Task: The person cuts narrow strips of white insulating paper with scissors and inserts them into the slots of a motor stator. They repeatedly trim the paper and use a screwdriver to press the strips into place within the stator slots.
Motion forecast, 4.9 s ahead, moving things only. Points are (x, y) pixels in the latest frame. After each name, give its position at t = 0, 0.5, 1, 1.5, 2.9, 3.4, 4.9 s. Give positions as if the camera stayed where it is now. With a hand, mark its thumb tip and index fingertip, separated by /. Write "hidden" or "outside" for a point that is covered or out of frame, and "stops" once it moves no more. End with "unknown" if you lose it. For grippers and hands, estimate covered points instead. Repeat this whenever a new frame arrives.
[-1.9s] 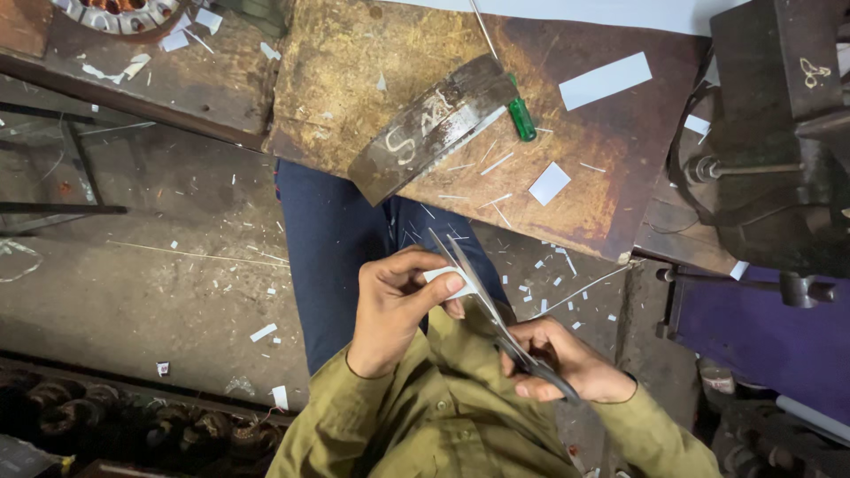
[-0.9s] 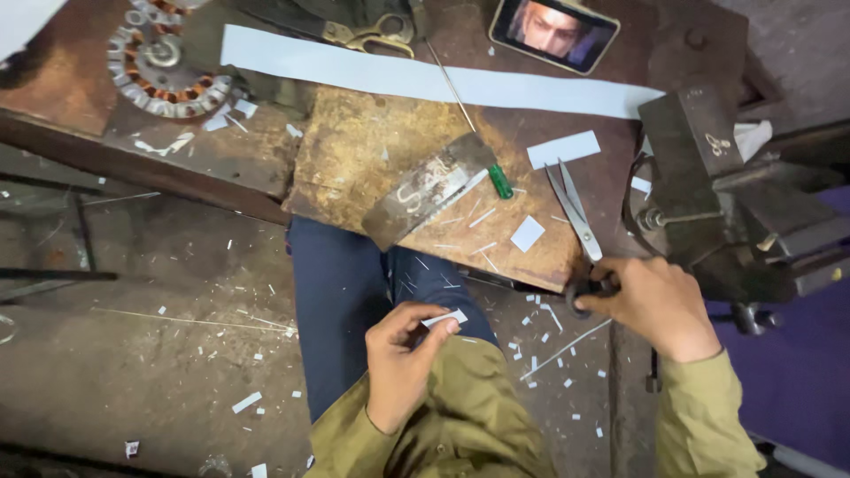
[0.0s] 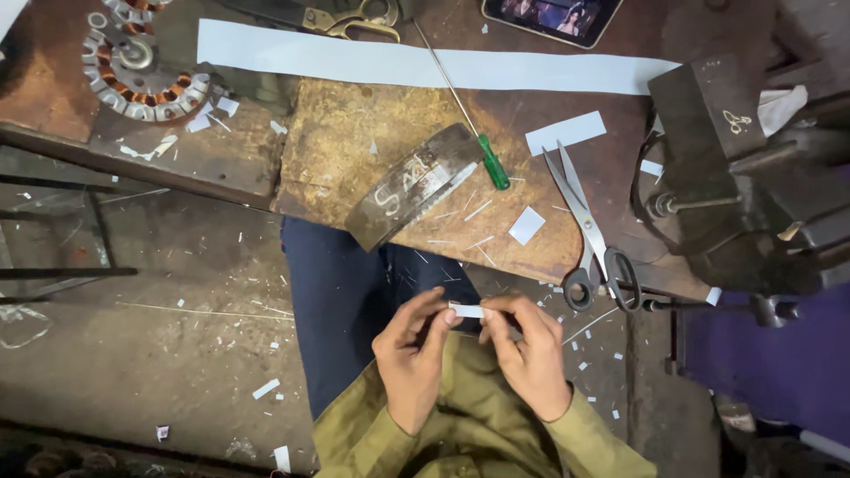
bare metal stator ring: (413, 186) (413, 186) (433, 165) (369, 194) (376, 211) (386, 219) (405, 206)
small folded white paper piece: (466, 311) (475, 307) (438, 243) (393, 236) (396, 243) (403, 246) hidden
left hand: (449, 314)/(440, 292) (456, 299)/(460, 298) (460, 180)/(434, 116) (355, 214)/(305, 170) (357, 242)/(308, 193) (366, 258)/(323, 206) (375, 189)/(372, 183)
right hand: (489, 313)/(487, 308) (476, 320)/(476, 292) (425, 245)/(436, 231) (403, 242)/(406, 232) (410, 248)/(425, 241) (413, 241)/(425, 237) (461, 200)/(468, 176)

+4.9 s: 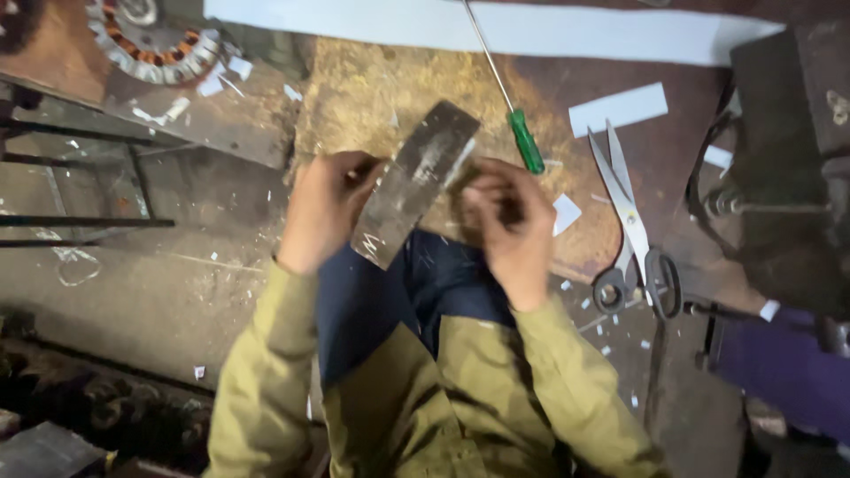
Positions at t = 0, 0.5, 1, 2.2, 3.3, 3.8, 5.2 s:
bare metal stator ring: (417, 182) (407, 183) (403, 197) (407, 200) (401, 194) (405, 194) (385, 176)
green-handled screwdriver: (509, 101) (537, 184) (513, 301) (492, 291) (506, 308) (505, 306) (492, 284)
left hand: (381, 167)/(378, 159) (341, 195)/(356, 179) (329, 210)/(353, 194) (331, 224)/(354, 226) (323, 225)/(350, 226) (328, 223)/(351, 222) (296, 181)/(322, 217)
right hand: (479, 186)/(489, 157) (554, 252)/(565, 226) (541, 349)/(541, 322) (512, 326)/(505, 291) (535, 348)/(524, 317) (535, 354)/(534, 323) (523, 334)/(521, 311)

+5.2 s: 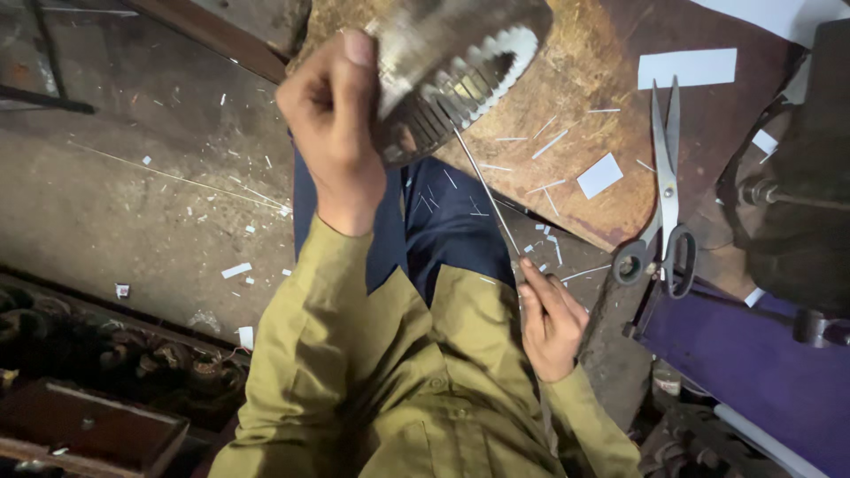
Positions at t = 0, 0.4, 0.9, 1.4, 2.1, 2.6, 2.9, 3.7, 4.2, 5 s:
bare metal stator ring: (454, 69) (495, 69) (481, 63) (526, 66) (512, 78) (488, 66) (485, 73) (491, 94) (511, 56) (515, 59)
green-handled screwdriver: (506, 228) (509, 220) (602, 195) (536, 82) stops
long wide white paper strip: (770, 13) (770, 13) (770, 13) (770, 13) (770, 13) outside outside outside stops
left hand: (354, 47)/(362, 108) (425, 68)/(417, 111) (393, 56)/(400, 83) (437, 42)/(435, 59) (452, 134)/(420, 67) (427, 128)/(384, 51) (422, 135)/(378, 63) (423, 94)/(391, 41) (411, 108)/(378, 60) (401, 141)/(353, 91)
right hand: (525, 284)/(528, 261) (539, 278)/(534, 252) (600, 211)/(613, 191) (714, 41)/(738, 6) (610, 176)/(625, 152) outside outside unknown

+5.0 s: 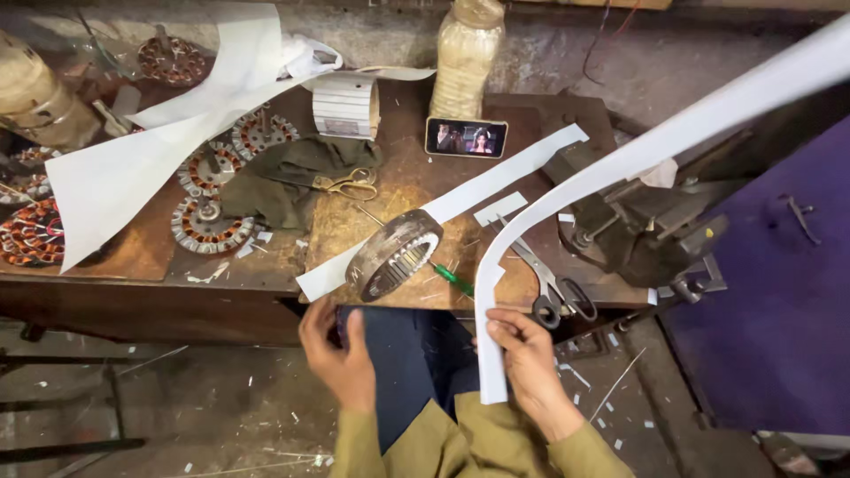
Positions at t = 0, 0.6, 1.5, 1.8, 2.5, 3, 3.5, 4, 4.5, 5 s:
black-handled steel scissors: (539, 268) (539, 268) (566, 320) (552, 416) (507, 421) (510, 422) (509, 333) (486, 320) (483, 333) (478, 409)
small folded white paper piece: hidden hidden hidden hidden hidden hidden (446, 372) (451, 382) (458, 388) (430, 381)
long narrow white paper strip: (624, 159) (520, 218) (518, 239) (513, 247) (525, 258) (524, 260) (540, 225) stops
left hand: (356, 315)/(324, 300) (423, 377)/(435, 375) (426, 355)/(433, 356) (430, 364)/(441, 364) (438, 369)/(447, 371) (439, 371)/(447, 371) (449, 380)/(445, 378) (449, 382)/(451, 379) (459, 393)/(454, 374) (434, 376)/(434, 374)
right hand: (493, 325)/(489, 314) (467, 315)/(462, 303) (581, 353)/(594, 332) outside/(572, 474) (517, 470)/(521, 458) (522, 469)/(529, 465) (488, 393)/(492, 365) (468, 382)/(470, 359) (475, 389)/(477, 366) (532, 445)/(492, 433)

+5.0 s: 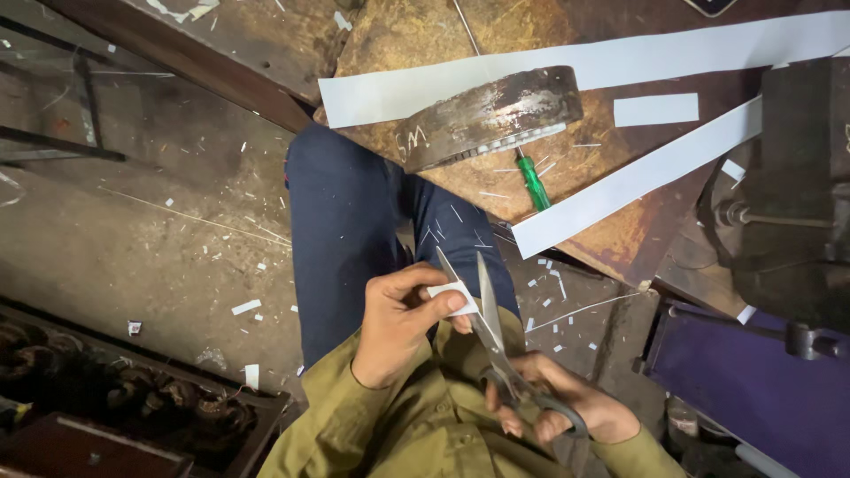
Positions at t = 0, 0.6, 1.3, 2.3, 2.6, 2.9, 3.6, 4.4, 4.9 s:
black-handled steel scissors: (498, 356) (503, 356) (662, 206) (637, 206) stops
bare metal stator ring: (490, 118) (490, 118) (490, 118) (490, 118) (490, 118) (509, 115) (500, 83) (495, 89) (485, 104)
small folded white paper piece: (453, 297) (453, 306) (470, 293) (489, 277) (496, 264) (502, 178) (498, 147) (500, 149) (480, 151)
left hand: (461, 296)/(462, 291) (459, 304)/(460, 300) (472, 289)/(468, 271) (473, 275)/(477, 270) (478, 262)/(483, 256) (539, 137)/(532, 54) (508, 85)/(475, 27) (501, 96)/(466, 35) (485, 123)/(452, 52)
right hand: (546, 432)/(496, 373) (521, 426)/(513, 388) (646, 270)/(700, 238) (502, 280)/(503, 259) (496, 276)/(509, 250) (500, 181)/(512, 169) (504, 160)/(507, 144) (502, 164)/(520, 143) (493, 160)/(498, 150)

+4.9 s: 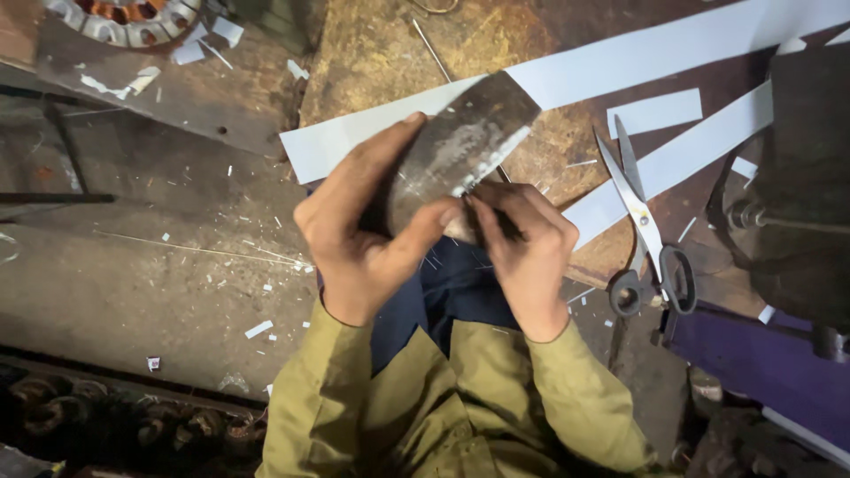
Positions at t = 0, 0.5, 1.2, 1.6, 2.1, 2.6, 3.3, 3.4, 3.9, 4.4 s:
bare metal stator ring: (461, 153) (487, 176) (469, 180) (479, 172) (474, 167) (481, 169) (476, 158) stops
small folded white paper piece: (464, 193) hidden hidden hidden hidden hidden (500, 336) (498, 331) (532, 353) (527, 340)
left hand: (458, 203)/(410, 121) (494, 231)/(465, 140) (397, 230)/(439, 116) (423, 223)/(425, 117) (406, 219)/(430, 125) (413, 211)/(418, 129) (488, 344)/(487, 338) (481, 335)/(481, 334) (521, 354)/(523, 346) (518, 342)/(521, 332)
right hand: (480, 200)/(484, 191) (498, 206)/(510, 192) (488, 221)/(498, 214) (481, 213)/(493, 206) (478, 205)/(492, 201) (469, 210)/(489, 203) (523, 340)/(527, 340) (527, 348)/(541, 332) (541, 356)/(547, 347) (538, 346)/(545, 339)

